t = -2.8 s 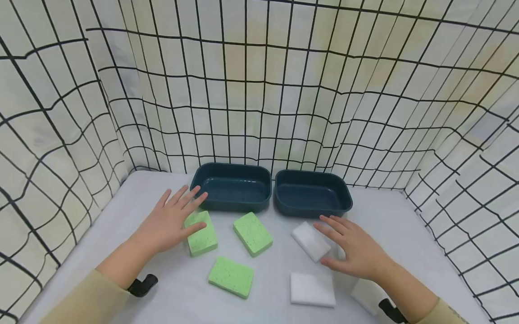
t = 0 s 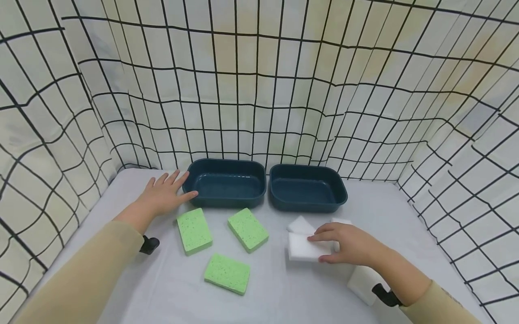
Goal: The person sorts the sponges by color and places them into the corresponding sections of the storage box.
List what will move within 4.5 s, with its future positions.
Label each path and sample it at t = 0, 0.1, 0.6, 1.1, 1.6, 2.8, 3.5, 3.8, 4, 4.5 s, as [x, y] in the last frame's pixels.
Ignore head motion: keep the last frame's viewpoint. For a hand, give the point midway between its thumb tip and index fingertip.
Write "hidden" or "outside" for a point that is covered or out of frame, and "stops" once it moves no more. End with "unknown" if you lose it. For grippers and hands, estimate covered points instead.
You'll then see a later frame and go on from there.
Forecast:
white sponge: [310, 248] [310, 245] [299, 222] [273, 208] [245, 190] [216, 188] stops
right hand: [304, 250] [304, 247] [291, 225] [269, 210] [241, 193] [211, 188] [213, 181] [221, 177] [229, 177] [264, 190]

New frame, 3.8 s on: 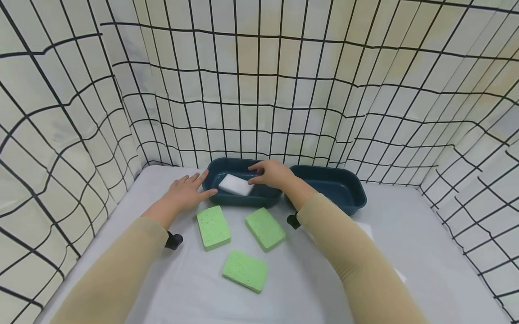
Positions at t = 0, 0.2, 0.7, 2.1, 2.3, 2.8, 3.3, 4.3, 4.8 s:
white sponge: [388, 285] [388, 285] [388, 285] [388, 285] [392, 283] [391, 283] [384, 283] [376, 273] [375, 276]
right hand: [239, 176] [248, 177] [282, 190] [376, 268] [376, 271] [374, 274] [372, 271] [363, 276] [364, 276]

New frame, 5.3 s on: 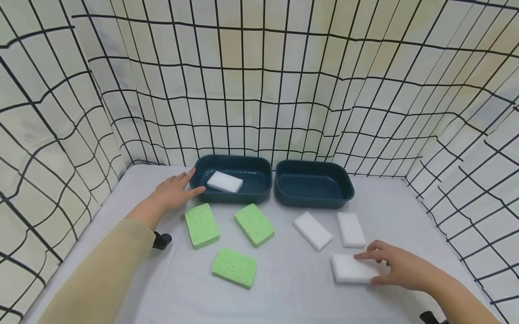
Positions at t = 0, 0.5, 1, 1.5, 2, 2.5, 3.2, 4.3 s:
white sponge: [354, 269] [341, 243] [320, 216] [286, 192] [259, 180] [255, 182] [246, 186] [249, 187]
right hand: [350, 271] [336, 246] [315, 221] [281, 194] [255, 181] [250, 183] [242, 188] [259, 186]

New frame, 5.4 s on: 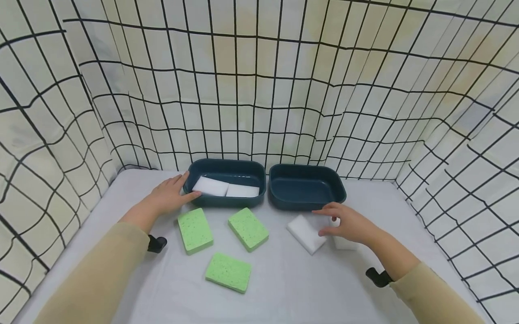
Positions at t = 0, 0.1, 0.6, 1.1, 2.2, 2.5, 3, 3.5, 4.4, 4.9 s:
white sponge: [307, 233] [307, 233] [307, 233] [305, 234] [305, 226] [301, 218] [288, 195] [257, 182] [215, 178] [212, 180]
right hand: [306, 224] [304, 226] [299, 233] [297, 240] [298, 232] [296, 223] [283, 201] [251, 187] [207, 182] [202, 183]

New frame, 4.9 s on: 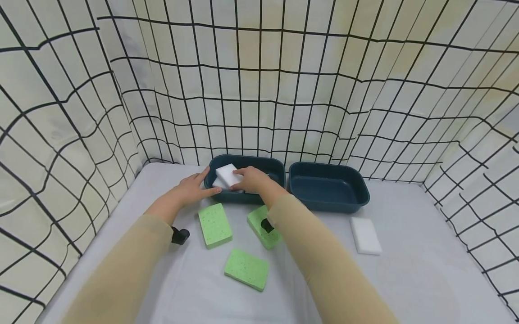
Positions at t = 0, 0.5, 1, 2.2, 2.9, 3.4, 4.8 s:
white sponge: [366, 235] [366, 235] [366, 235] [366, 235] [366, 235] [366, 235] [382, 230]
right hand: [222, 179] [220, 178] [228, 173] [287, 194] [343, 222] [351, 230] [363, 230]

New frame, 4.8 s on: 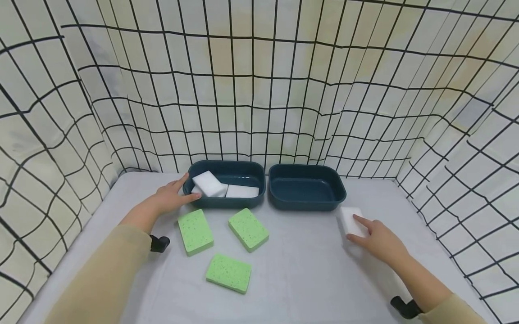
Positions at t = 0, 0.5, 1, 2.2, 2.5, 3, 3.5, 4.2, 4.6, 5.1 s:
white sponge: [354, 224] [359, 207] [336, 194] [261, 178] [248, 177] [241, 182] stops
right hand: [340, 226] [345, 212] [328, 202] [257, 185] [243, 183] [236, 187] [235, 190] [239, 181] [250, 180] [284, 182]

